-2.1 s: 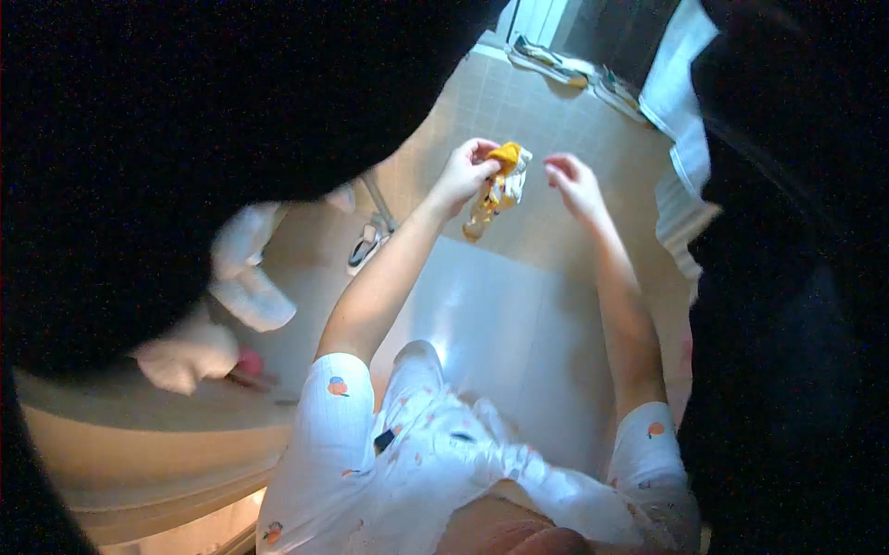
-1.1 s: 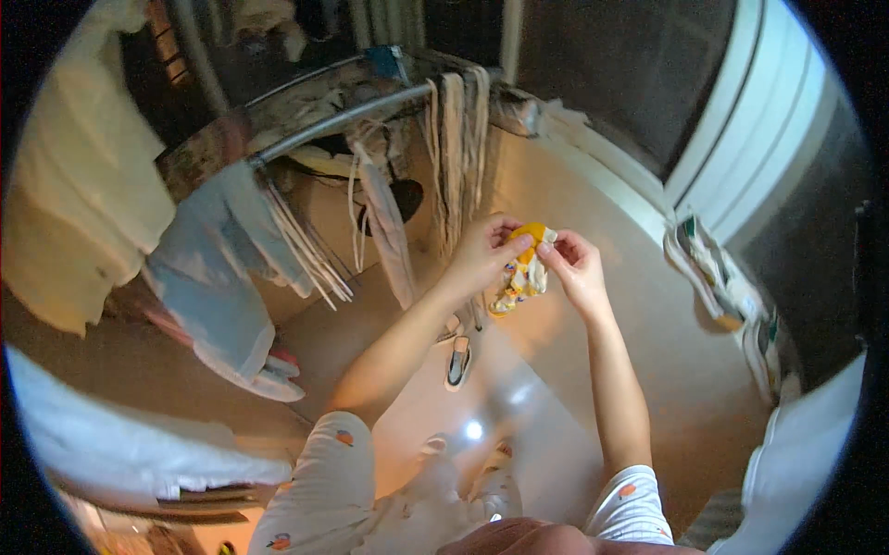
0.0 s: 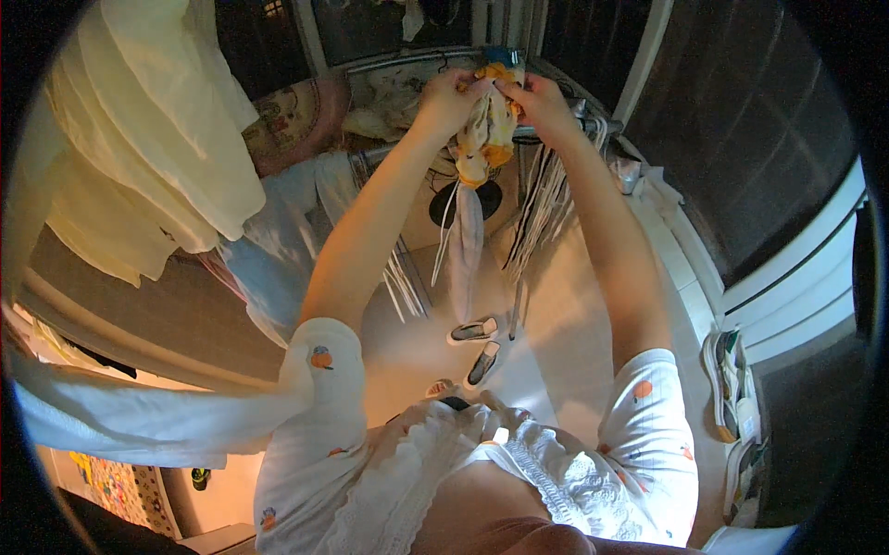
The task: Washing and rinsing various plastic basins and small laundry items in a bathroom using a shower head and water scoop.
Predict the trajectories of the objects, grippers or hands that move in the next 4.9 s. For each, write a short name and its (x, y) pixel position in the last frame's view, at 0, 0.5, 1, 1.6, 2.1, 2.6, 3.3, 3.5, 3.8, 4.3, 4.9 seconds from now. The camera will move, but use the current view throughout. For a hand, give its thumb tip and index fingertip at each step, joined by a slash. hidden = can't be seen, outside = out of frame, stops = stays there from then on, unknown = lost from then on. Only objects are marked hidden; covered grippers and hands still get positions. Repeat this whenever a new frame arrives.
yellow and white patterned small garment: (486, 128) (433, 153) (456, 149) (450, 148) (528, 178) (528, 178) hidden hidden hidden hidden hidden
left hand: (483, 82)/(470, 76) (415, 85)/(413, 90) (455, 99)/(437, 99) (431, 124)/(421, 115) (454, 267)/(447, 255) outside outside (179, 504)/(163, 498) (151, 469)/(138, 466) (180, 502)/(179, 503) (117, 440)/(119, 441)
right hand: (499, 81)/(498, 83) (465, 119)/(476, 102) (456, 112)/(457, 104) (451, 109)/(455, 92) (380, 156)/(370, 138) outside (159, 442)/(148, 451) (160, 451)/(147, 448) (148, 449)/(136, 443) (133, 425)/(133, 421) (180, 332)/(184, 334)

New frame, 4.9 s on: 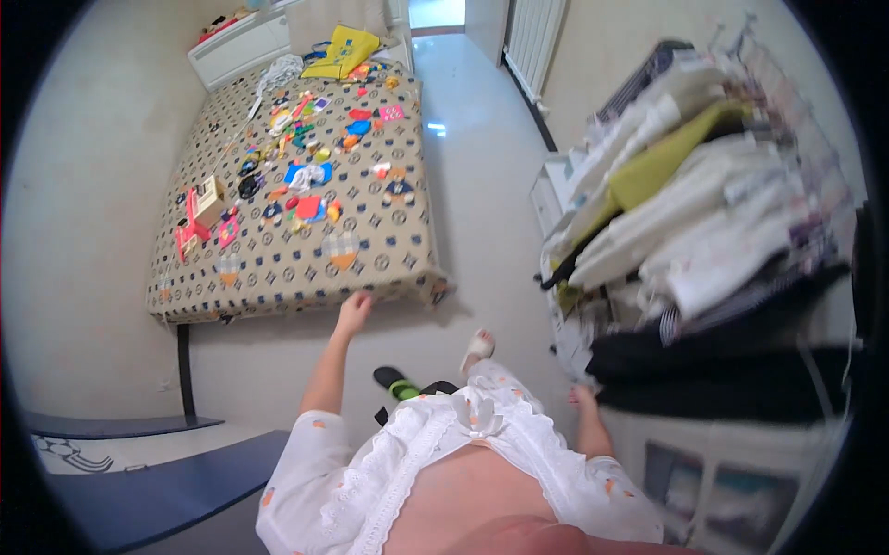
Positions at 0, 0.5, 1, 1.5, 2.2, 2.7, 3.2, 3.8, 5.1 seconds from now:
left hand: (369, 299)/(370, 296) (356, 331)/(350, 338) (414, 70)/(413, 73) (389, 104)/(386, 109) (400, 31)/(400, 35) outside outside/(391, 0) outside outside
right hand: (574, 390)/(572, 393) (515, 186)/(515, 193) (552, 153)/(551, 158) (502, 53)/(502, 56) (463, 13)/(463, 15) (462, 6)/(462, 7) outside outside outside

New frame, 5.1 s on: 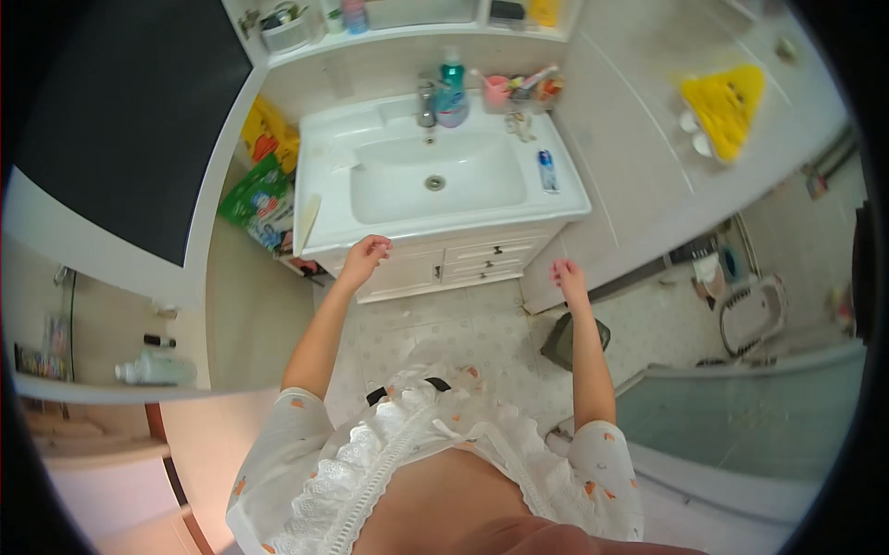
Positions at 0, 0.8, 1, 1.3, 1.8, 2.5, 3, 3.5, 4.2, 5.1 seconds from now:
cream plastic comb: (308, 223) (312, 213) (317, 211) (386, 148) (476, 140) (510, 134) (474, 122) (451, 129) (440, 126) (243, 335)
blue toothpaste tube: (547, 171) (547, 171) (547, 171) (547, 171) (546, 168) (537, 131) (542, 68) (529, 73) (537, 69) (538, 89)
left hand: (383, 245)/(387, 242) (314, 227)/(311, 222) (320, 226)/(317, 222) (382, 170)/(376, 177) (467, 166)/(462, 168) (503, 158)/(501, 148) (471, 145)/(467, 138) (454, 156)/(442, 157) (438, 154)/(436, 153) (261, 332)/(258, 331)
right hand: (556, 262)/(551, 265) (412, 182)/(408, 187) (400, 181)/(398, 184) (406, 160)/(404, 162) (544, 183)/(556, 177) (528, 146)/(529, 142) (542, 77)/(549, 76) (522, 77)/(532, 77) (534, 83)/(549, 68) (299, 338)/(292, 338)

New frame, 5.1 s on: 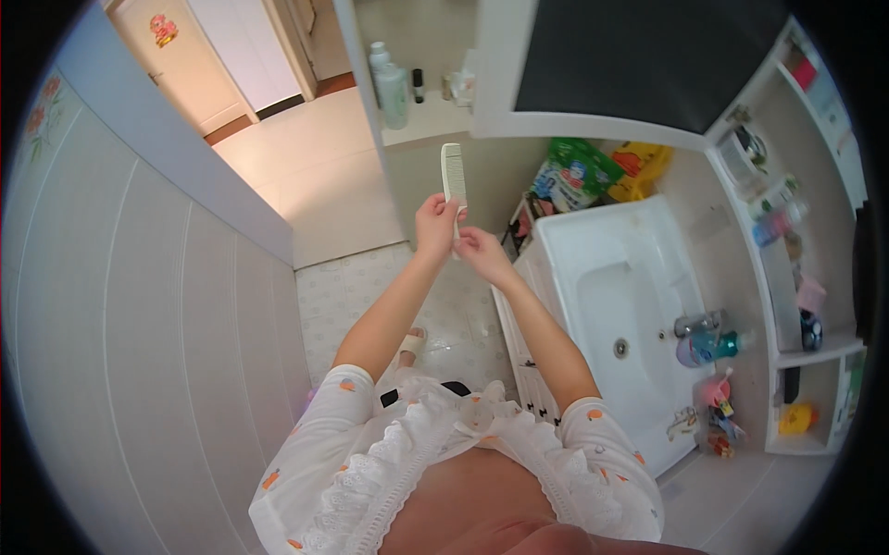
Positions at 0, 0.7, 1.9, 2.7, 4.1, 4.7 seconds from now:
cream plastic comb: (454, 183) (425, 140) hidden hidden hidden hidden
dark green plastic stool: (466, 501) (466, 501) (466, 501) (466, 501) (457, 499) (356, 449)
left hand: (458, 200)/(459, 195) (352, 177)/(357, 180) (563, 349)/(560, 353) (525, 452)/(524, 449) (478, 482)/(485, 476) (384, 461)/(391, 468)
right hand: (459, 240)/(457, 232) (434, 151)/(433, 154) (552, 374)/(556, 373) (392, 554)/(394, 551) (432, 498)/(422, 497) (338, 409)/(342, 402)

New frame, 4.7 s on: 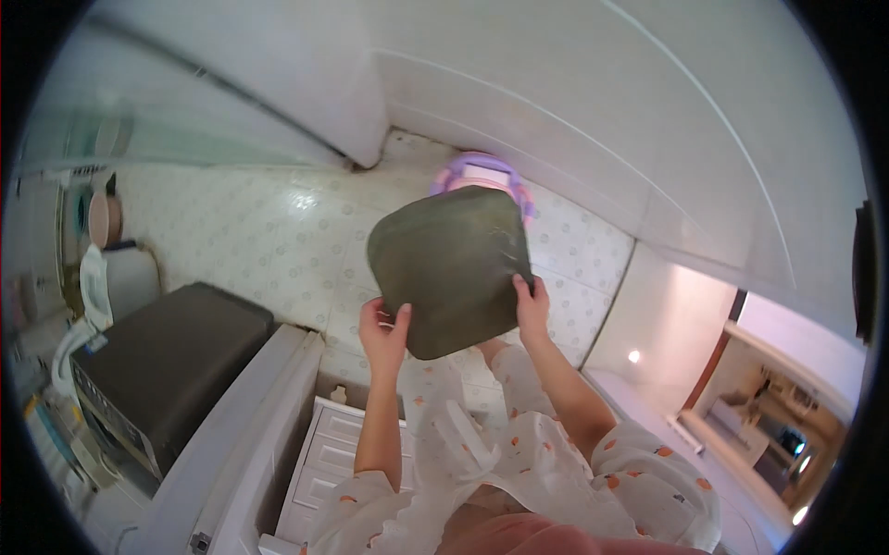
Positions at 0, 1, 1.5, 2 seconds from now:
dark green plastic stool: (450, 271) (574, 231) (572, 233) hidden
left hand: (408, 306)/(387, 300) (560, 248)/(550, 231) (423, 253)/(418, 241) (266, 398)/(273, 394)
right hand: (519, 276)/(520, 277) (587, 258)/(591, 262) (547, 240)/(558, 231) (244, 212)/(250, 209)

